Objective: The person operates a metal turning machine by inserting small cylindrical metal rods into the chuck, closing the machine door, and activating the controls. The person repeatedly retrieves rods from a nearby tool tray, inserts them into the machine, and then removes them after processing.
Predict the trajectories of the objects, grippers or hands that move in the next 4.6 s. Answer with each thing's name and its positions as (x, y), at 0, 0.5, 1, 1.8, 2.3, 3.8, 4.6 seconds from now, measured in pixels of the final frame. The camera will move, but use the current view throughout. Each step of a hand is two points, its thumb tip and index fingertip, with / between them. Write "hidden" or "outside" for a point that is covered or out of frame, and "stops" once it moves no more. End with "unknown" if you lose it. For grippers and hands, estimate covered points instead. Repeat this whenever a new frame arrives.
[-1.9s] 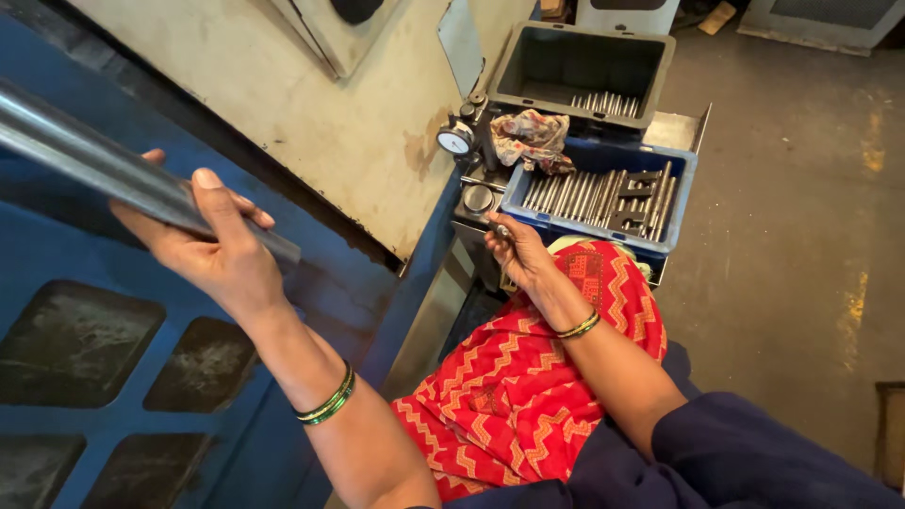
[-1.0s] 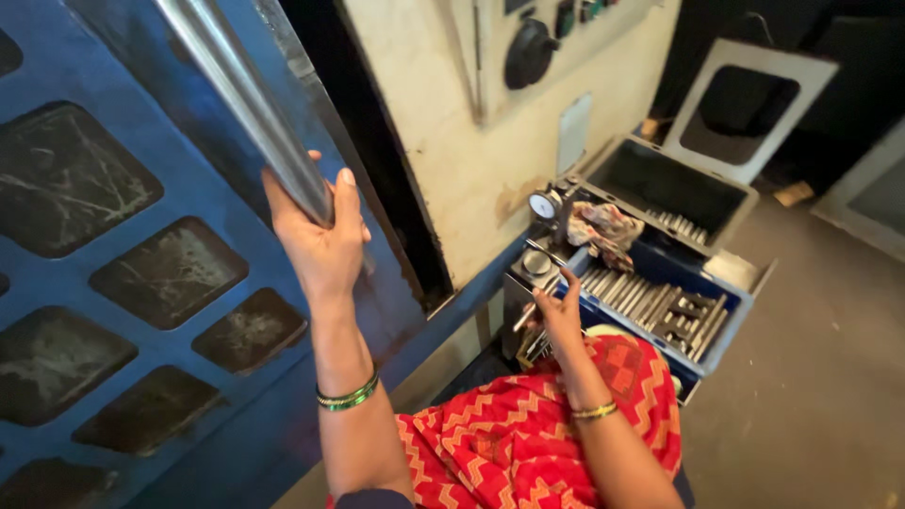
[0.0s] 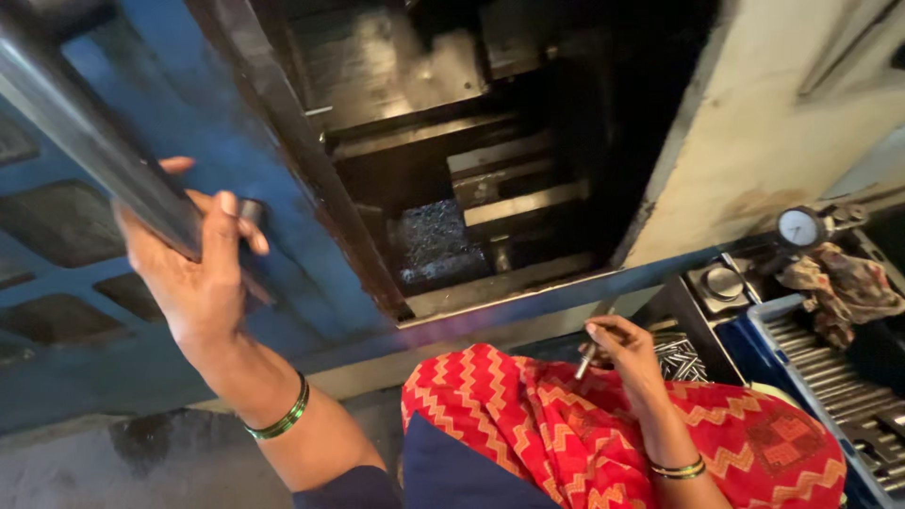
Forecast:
blue sliding machine door with steel handle: (120, 233) (84, 254) (41, 252) outside (3, 200) outside (40, 232)
small steel rod: (594, 344) (463, 293) (387, 292) (340, 186) (304, 118) (352, 139) (279, 100)
small steel rod: (318, 110) (318, 110) (318, 110) (318, 110) (318, 110) hidden (341, 130)
left hand: (225, 199)/(183, 177) (38, 256)/(44, 265) outside/(7, 273) outside (22, 283)/(68, 281) outside (48, 313)/(77, 323)
right hand: (594, 327)/(589, 325) (478, 281)/(471, 289) (417, 281)/(410, 290) (365, 191)/(365, 200) (309, 131)/(322, 130) (351, 139)/(372, 165) (294, 92)/(305, 118)

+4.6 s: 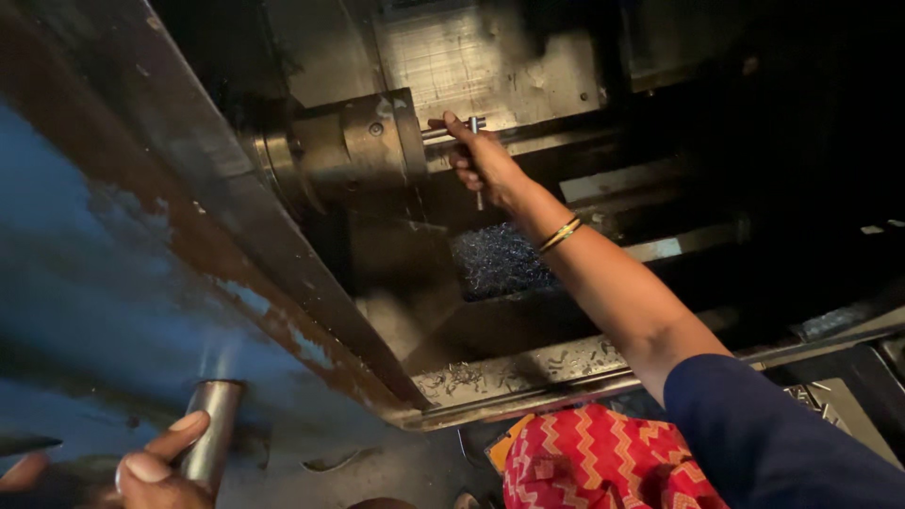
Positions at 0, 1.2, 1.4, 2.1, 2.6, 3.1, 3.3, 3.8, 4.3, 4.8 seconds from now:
blue sliding machine door with steel handle: (134, 311) (160, 324) (157, 325) (163, 325) (182, 334) (183, 340) (183, 340) (257, 410) (488, 249) outside
small steel rod: (441, 133) (441, 131) (443, 132) (442, 132) (441, 134) (440, 135) (454, 138) (524, 147) hidden hidden
small steel rod: (477, 163) (447, 195) (448, 195) (446, 195) (444, 194) (442, 197) (451, 202) (666, 303) outside outside
left hand: (153, 432)/(177, 430) (179, 412)/(108, 454) (171, 410)/(103, 458) (194, 414)/(130, 437) (161, 409)/(179, 386) (143, 391)/(143, 371) (124, 407)/(113, 388) outside (475, 302)/(460, 297) outside
right hand: (447, 120)/(449, 151) (437, 212)/(472, 122) (437, 217)/(471, 118) (435, 216)/(471, 121) (429, 220)/(471, 119) (427, 219)/(469, 119) (445, 223)/(479, 122) (706, 320)/(691, 295) outside outside

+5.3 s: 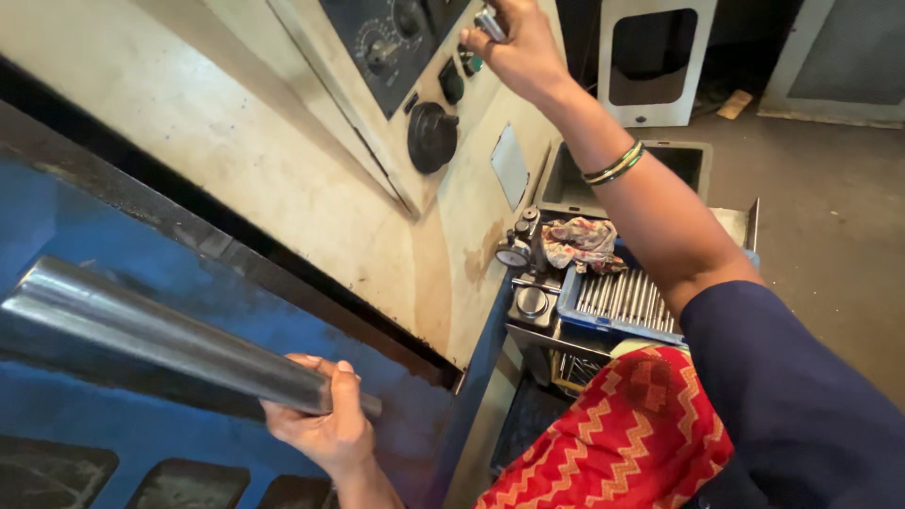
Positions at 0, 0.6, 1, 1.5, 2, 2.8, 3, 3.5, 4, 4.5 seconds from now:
blue sliding machine door with steel handle: (184, 375) (193, 351) (195, 391) (265, 471) (274, 465) (274, 490) (269, 499) stops
small steel rod: (491, 25) (486, 31) (546, 76) (559, 285) (538, 294) (533, 297) (532, 293) (528, 288) (528, 289) (526, 300)
left hand: (343, 365)/(310, 359) (348, 354)/(315, 346) (346, 353)/(309, 346) (341, 369)/(295, 361) (341, 371)/(279, 364) (349, 372)/(286, 366) stops
right hand: (464, 32)/(476, 12) (462, 32)/outside (513, 87)/(512, 73) (559, 294)/(569, 288) (536, 299)/(534, 290) (531, 307)/(529, 298) (530, 305)/(528, 295) (523, 298)/(526, 288) (521, 296)/(522, 281) (521, 306)/(524, 299)

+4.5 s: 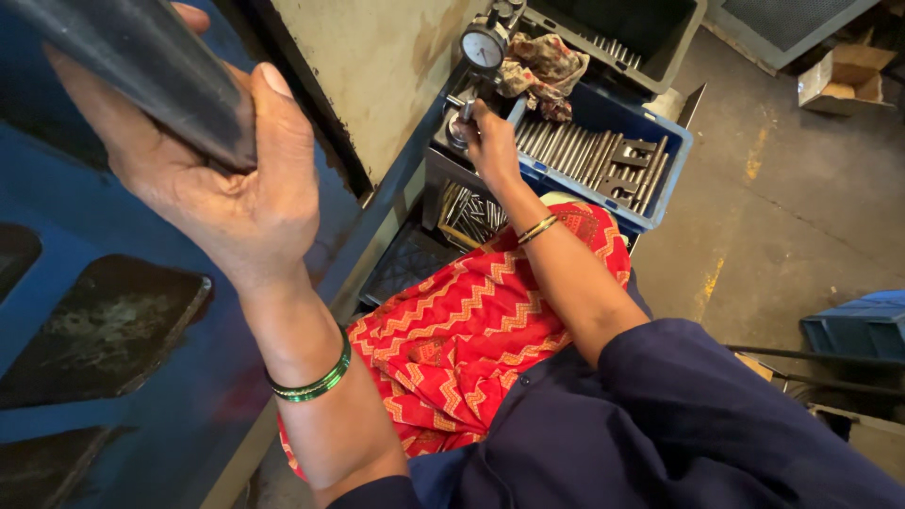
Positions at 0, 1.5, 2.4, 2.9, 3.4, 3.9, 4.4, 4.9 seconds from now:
blue sliding machine door with steel handle: (113, 262) (92, 218) (100, 261) (101, 265) (106, 264) (94, 262) (205, 216) (207, 189)
small steel rod: (467, 115) (480, 134) (476, 106) (476, 100) (475, 99) (470, 108) (619, 113) (632, 152)
left hand: (265, 103)/(130, 36) (249, 89)/(124, 23) (267, 113)/(140, 53) (264, 119)/(154, 66) (259, 122)/(165, 72) (262, 106)/(187, 57) (239, 104)/(237, 121) (290, 160)/(168, 127)
right hand: (460, 121)/(466, 112) (467, 132)/(469, 116) (465, 122)/(472, 108) (465, 115)/(473, 101) (462, 112)/(471, 91) (457, 122)/(465, 110) (604, 137)/(613, 123) (638, 168)/(641, 138)

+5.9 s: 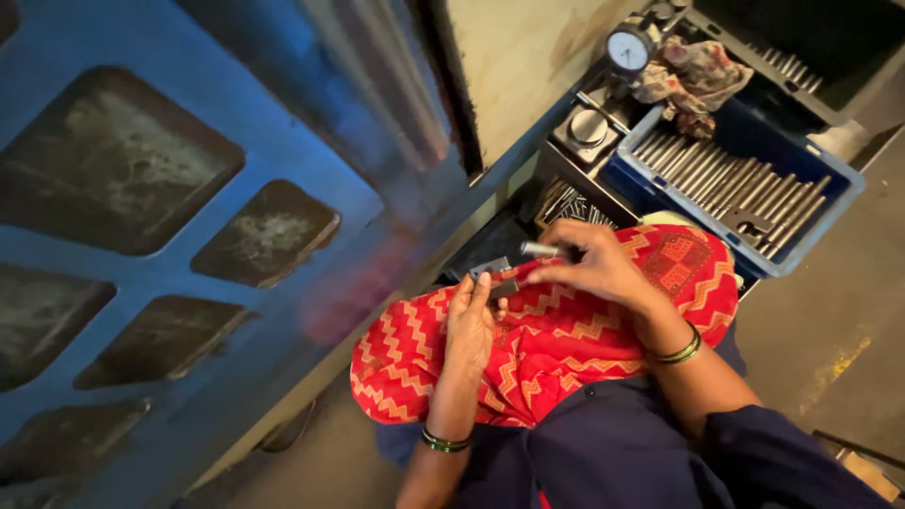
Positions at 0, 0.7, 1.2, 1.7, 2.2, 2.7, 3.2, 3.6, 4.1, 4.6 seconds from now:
small steel rod: (544, 250) (500, 299) (487, 314) (488, 318) (495, 321) (531, 295) (787, 162) (802, 178) (771, 211) (761, 179)
dark metal snap gauge: (493, 277) (481, 304) (476, 312) (487, 315) (498, 305) (498, 287) (771, 179) (772, 191) (783, 190) (783, 190)
dark metal snap gauge: (747, 226) (747, 226) (747, 226) (747, 226) (747, 226) (747, 226) (747, 226) (747, 226) (751, 228) (746, 198)
left hand: (483, 275)/(494, 270) (460, 281)/(484, 291) (460, 285)/(480, 306) (474, 281)/(498, 307) (481, 276)/(496, 299) (468, 278)/(490, 293) (518, 287)/(530, 282) (549, 306)/(559, 306) (551, 311)/(563, 312) (533, 297)/(545, 292)
right hand: (533, 275)/(538, 248) (514, 304)/(508, 288) (508, 315)/(500, 301) (514, 315)/(509, 318) (496, 342)/(500, 323) (528, 308)/(524, 292) (777, 174)/(775, 173) (793, 189)/(807, 199) (761, 232)/(785, 217) (749, 212)/(773, 199)

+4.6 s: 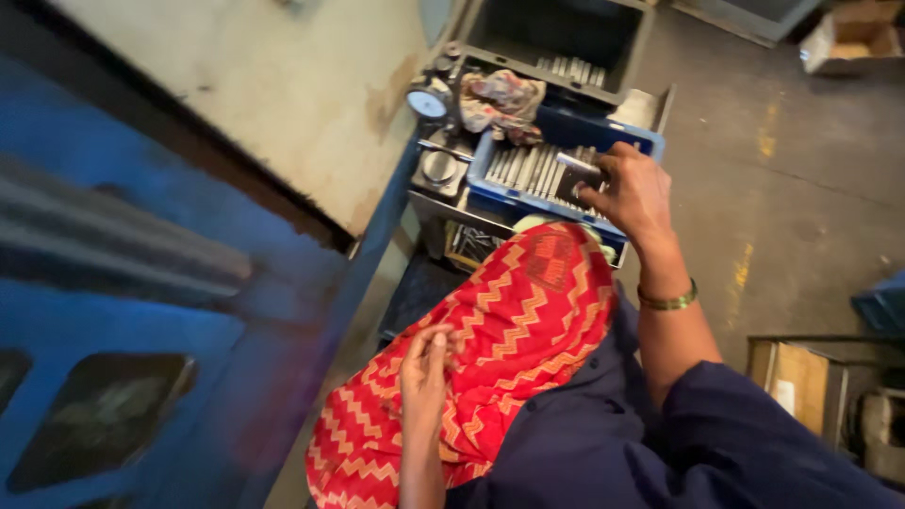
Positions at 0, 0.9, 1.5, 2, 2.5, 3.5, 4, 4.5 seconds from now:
small steel rod: (580, 165) (398, 346) (384, 366) (393, 363) (405, 359) (422, 317) (597, 164) (611, 180)
dark metal snap gauge: (573, 185) (406, 341) (383, 350) (400, 352) (404, 350) (403, 329) (592, 177) (595, 194)
left hand: (440, 335)/(450, 326) (377, 336)/(396, 334) (400, 334)/(394, 332) (381, 337)/(403, 339) (379, 333)/(400, 336) (381, 331)/(397, 318) (383, 333)/(400, 327) (398, 339)/(411, 336)
right hand: (583, 194)/(595, 177) (411, 350)/(397, 336) (413, 361)/(411, 347) (413, 365)/(410, 353) (418, 374)/(409, 352) (422, 322)/(431, 317) (587, 171)/(597, 174) (600, 190)/(625, 183)

